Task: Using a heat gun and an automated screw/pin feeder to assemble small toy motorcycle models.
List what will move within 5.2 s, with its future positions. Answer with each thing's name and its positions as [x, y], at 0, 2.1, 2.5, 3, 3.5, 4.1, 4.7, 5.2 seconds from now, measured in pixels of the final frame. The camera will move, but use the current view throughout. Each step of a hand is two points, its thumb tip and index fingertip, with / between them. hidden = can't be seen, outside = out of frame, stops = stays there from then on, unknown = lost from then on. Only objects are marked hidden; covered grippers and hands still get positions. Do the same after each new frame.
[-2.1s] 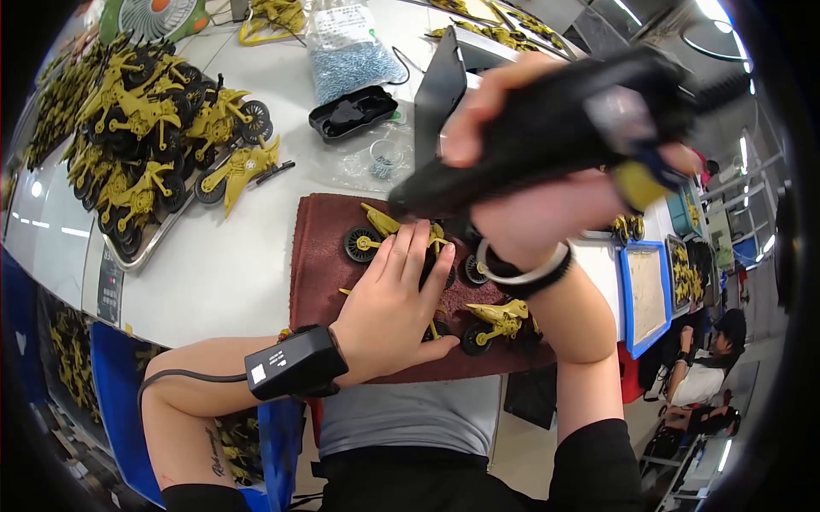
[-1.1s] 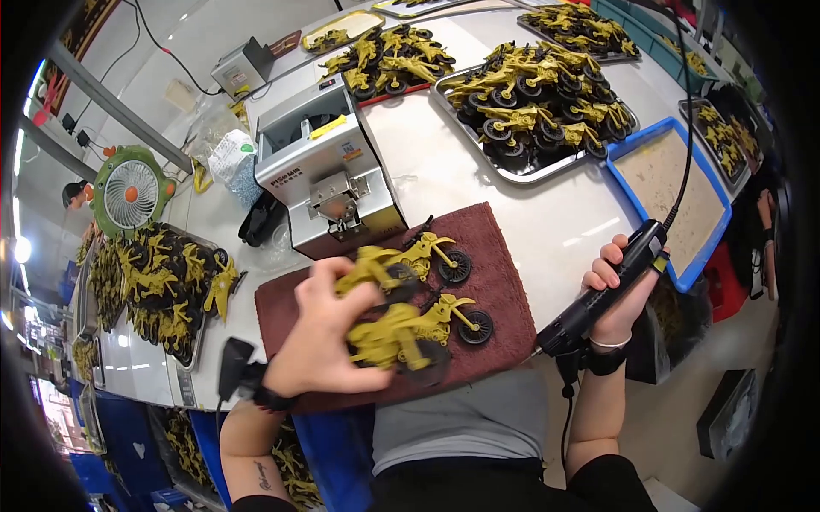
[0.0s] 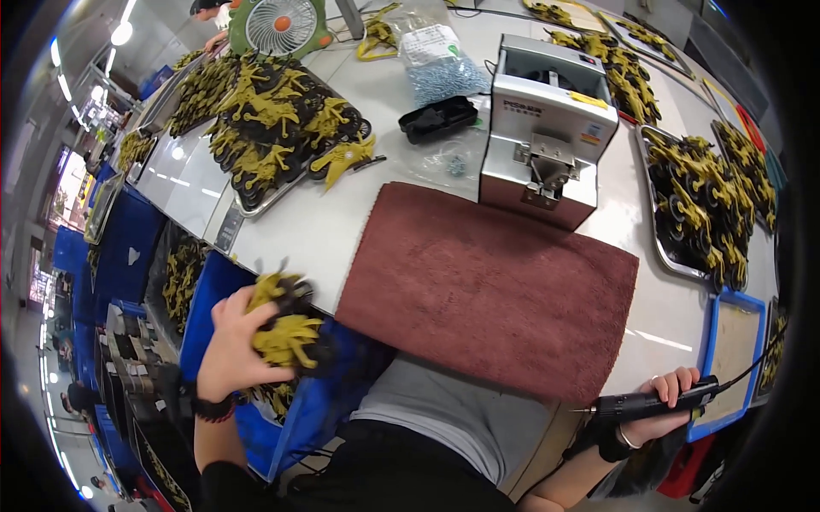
yellow toy motorcycle: [343, 157] [357, 139] [365, 152] [558, 309] [553, 297] [574, 273] [574, 280] [574, 280]
yellow toy motorcycle: hidden [355, 123] [375, 128] [585, 292] [439, 246] [439, 244] [459, 242] [466, 241]
left hand: [295, 375]/[282, 315] [349, 155]/[341, 132] [347, 191]/[357, 155] [543, 309]/[554, 281] [426, 252]/[419, 229] [549, 310]/[588, 277] [438, 254]/[458, 217] [263, 187]/[259, 156]
right hand: [695, 388]/[693, 381] [694, 401]/[683, 376] [698, 398]/[686, 375] [694, 405]/[685, 376] [696, 399]/[686, 373] [697, 396]/[686, 373] [697, 399]/[686, 375] [692, 386]/[691, 376]

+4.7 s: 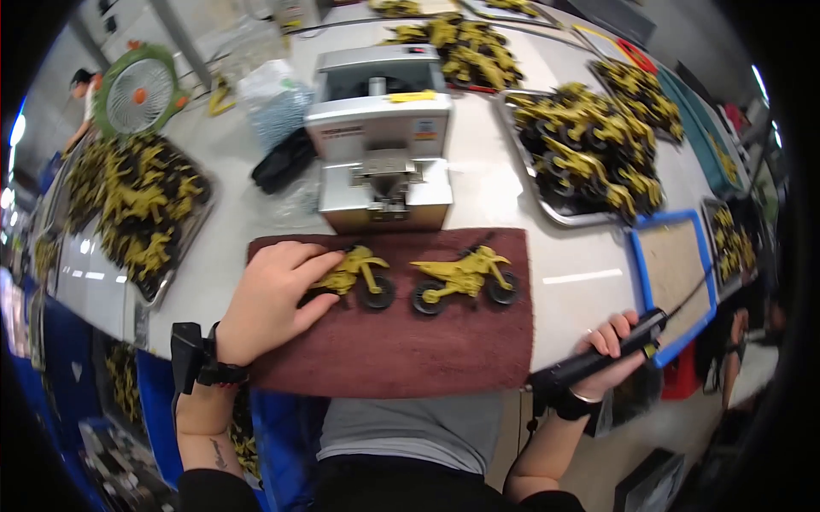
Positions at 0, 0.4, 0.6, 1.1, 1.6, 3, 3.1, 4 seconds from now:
black electric screwdriver: [600, 356] [605, 352] [607, 353] [607, 355] [606, 354] [608, 357] [620, 360] [432, 106]
yellow toy motorcycle: hidden [159, 249] [167, 245] [173, 249] [128, 266] [485, 352] stops
yellow toy motorcycle: hidden hidden hidden hidden [125, 270] [371, 354] [371, 353] [377, 341]
left hand: [328, 292]/[335, 251] [162, 266]/[150, 237] [165, 274]/[155, 244] [167, 267]/[158, 241] [131, 298]/[141, 259] [357, 377]/[343, 329] [351, 370]/[344, 330] [370, 361]/[366, 324]
right hand: [657, 338]/[635, 322] [647, 328]/[642, 321] [647, 331]/[641, 323] [647, 331]/[643, 325] [647, 330]/[642, 320] [669, 342]/[644, 320] [692, 350]/[661, 320] outside/[403, 4]

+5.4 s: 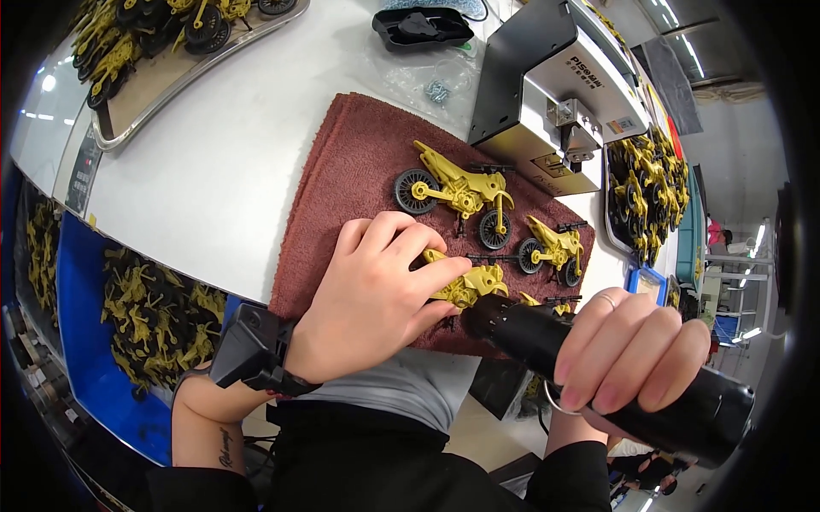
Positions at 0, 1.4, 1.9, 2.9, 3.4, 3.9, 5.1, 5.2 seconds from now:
black electric screwdriver: [609, 374] [669, 289] [649, 325] [696, 160] [645, 381] [622, 384] [662, 331] [674, 327]
right hand: [656, 424]/[650, 393] [749, 380]/[741, 273] [721, 328]/[685, 323] unknown

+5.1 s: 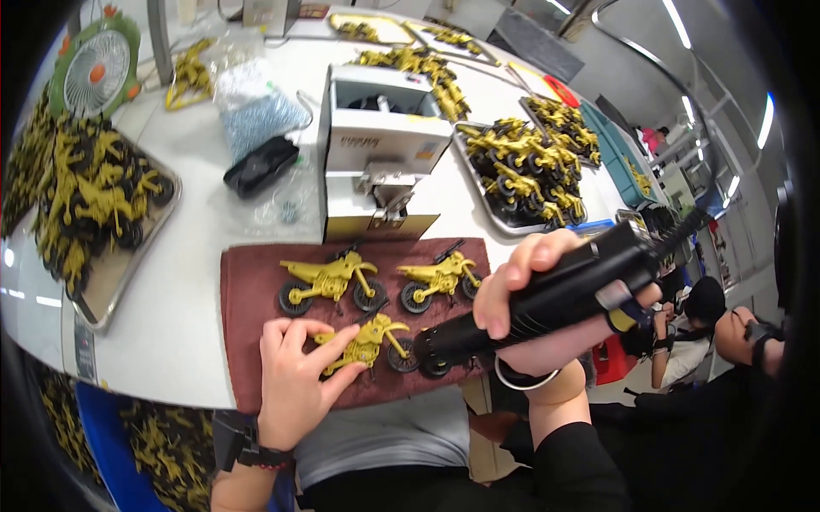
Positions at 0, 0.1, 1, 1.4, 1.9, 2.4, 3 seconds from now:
black electric screwdriver: [545, 298] [562, 286] [475, 229] [490, 236] stops
yellow toy motorcycle: [363, 346] [362, 345] [343, 333] [325, 329] [339, 352] [310, 363] [316, 366]
left hand: [355, 370]/[351, 333] [351, 369]/[347, 333] [331, 356]/[335, 322] [318, 349]/[316, 311] [321, 377]/[294, 349] [292, 363]/[279, 351] [292, 368]/[285, 357]
right hand: [668, 306]/[544, 264] [674, 296]/[568, 247] [473, 211]/[475, 183] [460, 425]/[449, 418] [475, 317]/[470, 313] [445, 367]/[443, 363] [451, 405]/[453, 397]

